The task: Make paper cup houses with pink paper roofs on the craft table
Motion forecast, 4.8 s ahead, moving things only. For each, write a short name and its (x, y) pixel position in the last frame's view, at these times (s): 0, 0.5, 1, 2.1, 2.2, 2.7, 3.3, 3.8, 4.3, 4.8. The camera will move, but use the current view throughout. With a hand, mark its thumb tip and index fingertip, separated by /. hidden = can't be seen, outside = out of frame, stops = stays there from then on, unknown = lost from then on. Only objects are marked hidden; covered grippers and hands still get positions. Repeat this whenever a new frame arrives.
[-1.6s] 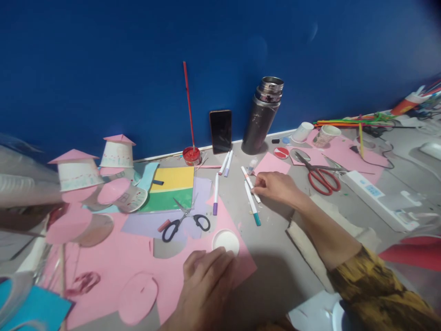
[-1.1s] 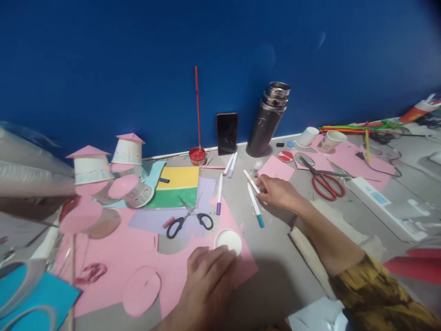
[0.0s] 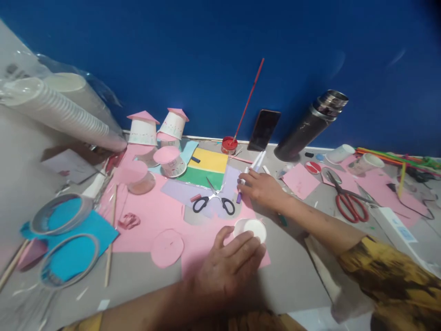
white marker with purple cap: (242, 187) (283, 173) (271, 217) (275, 200) (273, 197) (260, 204) (282, 203) (266, 215) (267, 218) (273, 218)
left hand: (253, 260)/(264, 253) (253, 263)/(264, 252) (253, 264)/(263, 252) (248, 261)/(263, 250) (245, 258)/(263, 249) (246, 253)/(262, 246) (247, 258)/(263, 251) (252, 256)/(263, 249) (253, 255)/(263, 249) (248, 256)/(263, 250)
right hand: (245, 188)/(239, 187) (270, 174)/(272, 173) (265, 217)/(262, 218) (271, 204)/(266, 196) (269, 203)/(262, 192) (255, 214)/(246, 198) (278, 202)/(271, 202) (261, 215)/(258, 217) (261, 219)/(259, 219) (267, 218)/(266, 219)

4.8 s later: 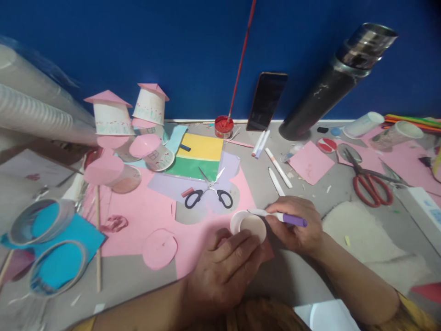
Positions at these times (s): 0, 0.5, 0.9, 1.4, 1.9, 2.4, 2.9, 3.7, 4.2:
white marker with purple cap: (276, 216) (277, 210) (275, 211) (279, 209) (273, 211) (275, 210) (281, 208) (284, 209) (286, 204)
left hand: (246, 261)/(264, 253) (247, 259)/(264, 252) (245, 259)/(263, 252) (246, 259)/(264, 251) (247, 259)/(264, 252) (248, 260)/(263, 251) (247, 261)/(263, 252) (245, 257)/(263, 251) (242, 253)/(267, 247)
right hand: (268, 215)/(267, 217) (270, 211)/(268, 212) (266, 212)/(265, 213) (270, 210)/(270, 212) (264, 212)/(265, 213) (265, 210)/(267, 212) (270, 207)/(271, 210) (272, 207)/(275, 212) (278, 201)/(280, 208)

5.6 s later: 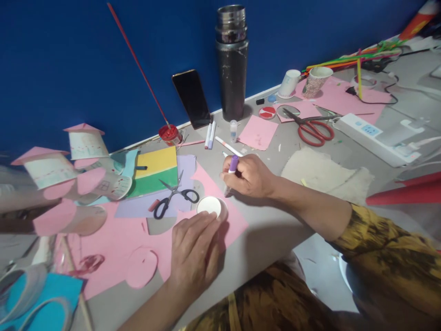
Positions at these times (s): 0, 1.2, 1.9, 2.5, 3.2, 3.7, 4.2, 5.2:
white marker with purple cap: (231, 175) (187, 195) (198, 180) (207, 197) (255, 147) (252, 149) (251, 151) (233, 168)
plain white paper cup: (210, 211) (207, 220) (208, 221) (213, 220) (219, 210) stops
left hand: (211, 234)/(221, 222) (238, 249)/(230, 222) (229, 252)/(229, 236) (214, 230)/(222, 232) (219, 213)/(203, 189) (217, 213)/(207, 195) (220, 214)/(209, 195) (233, 238)/(236, 219)
right hand: (223, 175)/(229, 178) (177, 197)/(192, 195) (187, 178)/(190, 171) (219, 221)/(201, 209) (247, 155)/(245, 148) (246, 158)/(244, 152) (244, 159)/(242, 153) (230, 161)/(234, 166)

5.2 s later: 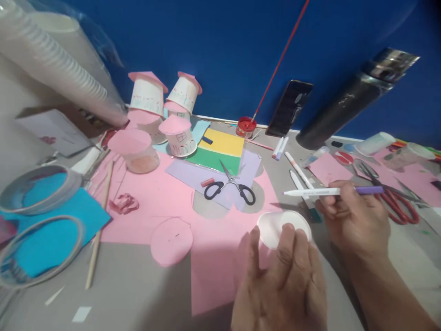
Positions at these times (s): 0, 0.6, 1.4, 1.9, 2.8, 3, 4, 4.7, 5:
white marker with purple cap: (333, 191) (288, 193) (295, 191) (294, 214) (292, 271) (291, 267) (294, 271) (300, 272) (314, 288)
plain white paper cup: (284, 230) (283, 229) (282, 230) (297, 232) (269, 252) (268, 253) (271, 252) (272, 253) (276, 255)
left hand: (306, 273)/(313, 251) (308, 279)/(315, 248) (312, 284)/(313, 249) (299, 281)/(314, 270) (285, 252)/(301, 249) (282, 254)/(302, 250) (292, 254)/(303, 245) (309, 256)/(310, 243) (315, 257)/(308, 243)
right hand: (338, 182)/(332, 189) (287, 184)/(286, 193) (294, 183)/(293, 189) unknown

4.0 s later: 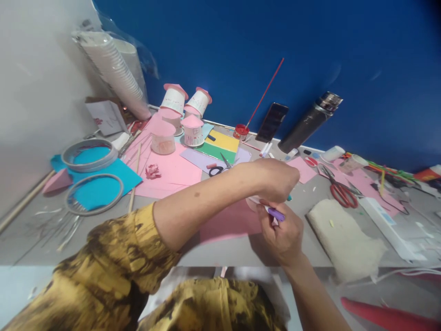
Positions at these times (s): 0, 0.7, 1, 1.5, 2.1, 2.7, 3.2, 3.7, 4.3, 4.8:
white marker with purple cap: (268, 210) (271, 209) (278, 214) (283, 216) (288, 218) (291, 217) (297, 220) (290, 216) (293, 218) (303, 217)
plain white paper cup: (255, 201) (255, 202) (258, 202) (260, 202) (261, 203) (263, 203) (266, 203) (267, 203) (270, 202) (272, 201)
left hand: (267, 196)/(274, 198) (276, 196)/(279, 196) (279, 195)/(277, 196) (281, 196)/(278, 196) (284, 195)/(277, 195) (283, 193)/(276, 196) (284, 193)/(275, 196) (283, 192)/(273, 197) stops
right hand: (261, 206)/(260, 208) (266, 208)/(264, 209) (273, 211)/(271, 211) (280, 213)/(277, 215) (286, 214)/(283, 218) (289, 214)/(286, 219) (296, 215)/(292, 219) (289, 211)/(286, 217) (293, 213)/(290, 219) (303, 211)/(299, 218)

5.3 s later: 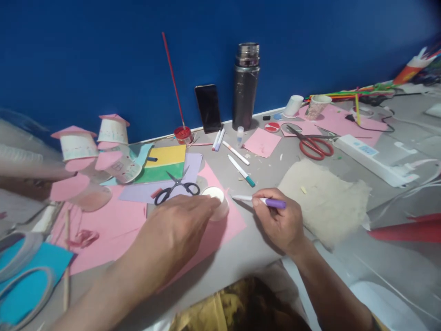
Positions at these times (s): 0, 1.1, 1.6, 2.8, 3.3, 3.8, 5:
white marker with purple cap: (259, 200) (255, 221) (248, 231) (284, 219) (282, 202) (218, 162) (194, 182)
plain white paper cup: (216, 202) (203, 211) (203, 212) (201, 227) (109, 209) outside outside
pink paper sheet with round cutouts: (209, 232) (209, 232) (209, 232) (209, 232) (209, 232) (209, 232) (185, 255)
left hand: (202, 214)/(218, 217) (207, 216)/(217, 213) (206, 217)/(216, 209) (209, 204)/(211, 189) (145, 184)/(126, 155) (172, 250)/(174, 231) outside/(214, 288)
right hand: (257, 198)/(254, 203) (254, 216)/(252, 222) (248, 224)/(247, 230) (282, 212)/(281, 216) (280, 207)/(274, 200) (227, 182)/(217, 172) (210, 278)/(221, 276)

